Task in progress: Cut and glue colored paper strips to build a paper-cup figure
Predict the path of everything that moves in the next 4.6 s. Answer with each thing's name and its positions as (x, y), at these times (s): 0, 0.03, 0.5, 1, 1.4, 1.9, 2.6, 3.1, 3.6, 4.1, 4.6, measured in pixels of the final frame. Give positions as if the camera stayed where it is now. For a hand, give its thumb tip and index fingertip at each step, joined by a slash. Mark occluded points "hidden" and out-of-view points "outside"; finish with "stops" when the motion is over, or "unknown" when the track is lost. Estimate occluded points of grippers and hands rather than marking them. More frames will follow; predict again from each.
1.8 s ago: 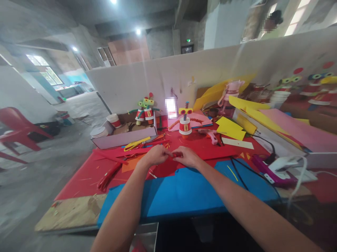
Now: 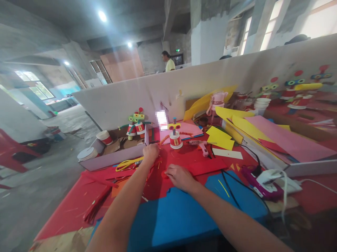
white pen: hidden hidden (144, 155) (144, 157) (147, 161) (149, 162) (150, 163) stops
left hand: (158, 149)/(157, 148) (158, 147)/(157, 146) (139, 141)/(138, 138) (150, 157)/(151, 160) (157, 163)/(156, 169) (158, 164)/(157, 171) (160, 166)/(161, 172) (160, 168)/(161, 173) stops

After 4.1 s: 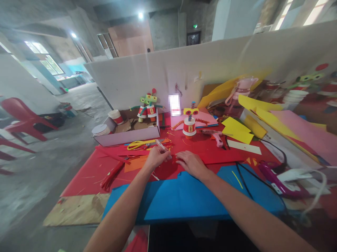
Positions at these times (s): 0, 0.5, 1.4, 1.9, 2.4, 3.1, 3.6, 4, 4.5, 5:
white pen: (162, 146) (161, 147) (159, 150) (165, 158) (172, 148) (174, 141) (171, 141) (168, 143) (171, 141) (175, 141)
left hand: (171, 153)/(172, 158) (171, 153)/(171, 158) (173, 151)/(175, 151) (173, 158)/(176, 158) (168, 160)/(176, 155) (161, 163)/(171, 167) (161, 163)/(169, 168) stops
right hand: (176, 162)/(176, 161) (176, 162)/(177, 161) (178, 161)/(177, 159) (179, 159)/(177, 153) (179, 152)/(174, 144) (174, 146)/(174, 147) (172, 148)/(173, 149) (171, 150)/(171, 151) (172, 149)/(173, 150) (175, 148)/(176, 149)

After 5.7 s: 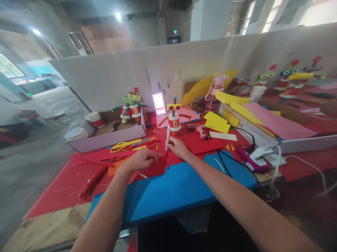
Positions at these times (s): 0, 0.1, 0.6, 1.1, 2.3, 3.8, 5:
white pen: (167, 139) (169, 138) (172, 139) (173, 139) (176, 141) (161, 175) (163, 173)
right hand: (166, 144)/(167, 146) (167, 145)/(168, 146) (169, 146)/(169, 147) (170, 147)/(169, 148) (171, 145)/(170, 144) (164, 169)/(159, 164) (167, 167)/(162, 164)

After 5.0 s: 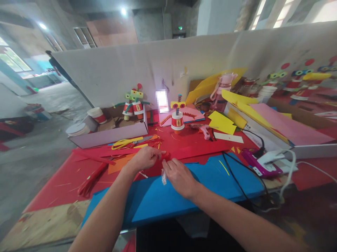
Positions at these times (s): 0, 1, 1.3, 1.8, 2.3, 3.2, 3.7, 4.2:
white pen: (164, 174) (179, 153) (179, 153) (178, 155) (178, 157) (161, 173) (161, 173) (172, 167)
right hand: (168, 168)/(164, 164) (175, 154)/(171, 156) (174, 155)/(170, 156) (173, 157)/(169, 157) (172, 159)/(167, 158) (166, 167)/(162, 165) (166, 167)/(162, 163) (169, 165)/(167, 163)

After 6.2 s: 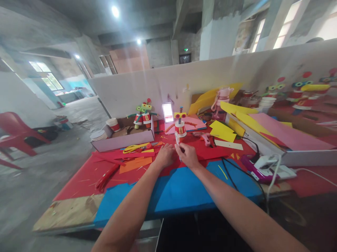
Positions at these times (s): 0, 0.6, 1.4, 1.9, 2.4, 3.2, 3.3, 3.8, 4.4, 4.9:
white pen: (178, 143) (176, 144) (176, 143) (173, 143) (147, 139) hidden hidden hidden hidden hidden
wide red paper strip: (200, 154) (200, 154) (200, 154) (200, 154) (200, 154) (196, 152) (190, 150) (176, 168) (170, 147) (172, 140)
left hand: (175, 156)/(177, 153) (174, 154)/(175, 153) (169, 143)/(170, 145) (174, 140)/(173, 144) (146, 140)/(148, 141) (176, 146)/(176, 148) (171, 140)/(172, 141) (178, 149)/(177, 145) (162, 137)/(162, 139) unknown
right hand: (176, 145)/(181, 154) (174, 147)/(180, 155) (177, 142)/(177, 151) (175, 144)/(175, 153) (181, 139)/(178, 146) (167, 157)/(171, 165) (163, 163)/(170, 170) (179, 146)/(178, 145) (179, 140)/(181, 139) (181, 139)/(181, 144)

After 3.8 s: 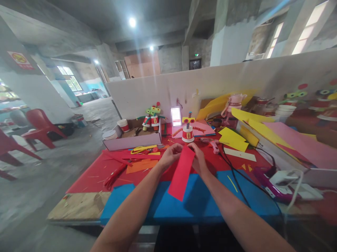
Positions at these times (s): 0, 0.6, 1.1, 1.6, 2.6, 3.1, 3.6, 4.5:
wide red paper strip: (182, 173) (178, 151) (180, 143) (180, 156) (184, 172) (189, 171) (192, 174) (201, 176)
yellow-handled scissors: (144, 149) (144, 149) (144, 149) (146, 147) (146, 133) (177, 151) (177, 150) (162, 150)
left hand: (185, 154)/(184, 149) (170, 140)/(169, 142) unknown
right hand: (186, 151)/(186, 150) (187, 145)/(188, 144) (188, 144)/(188, 149) (183, 153)/(183, 153) (186, 149)/(185, 148) (187, 146)/(184, 145) (191, 141)/(184, 149) (186, 148)/(186, 151)

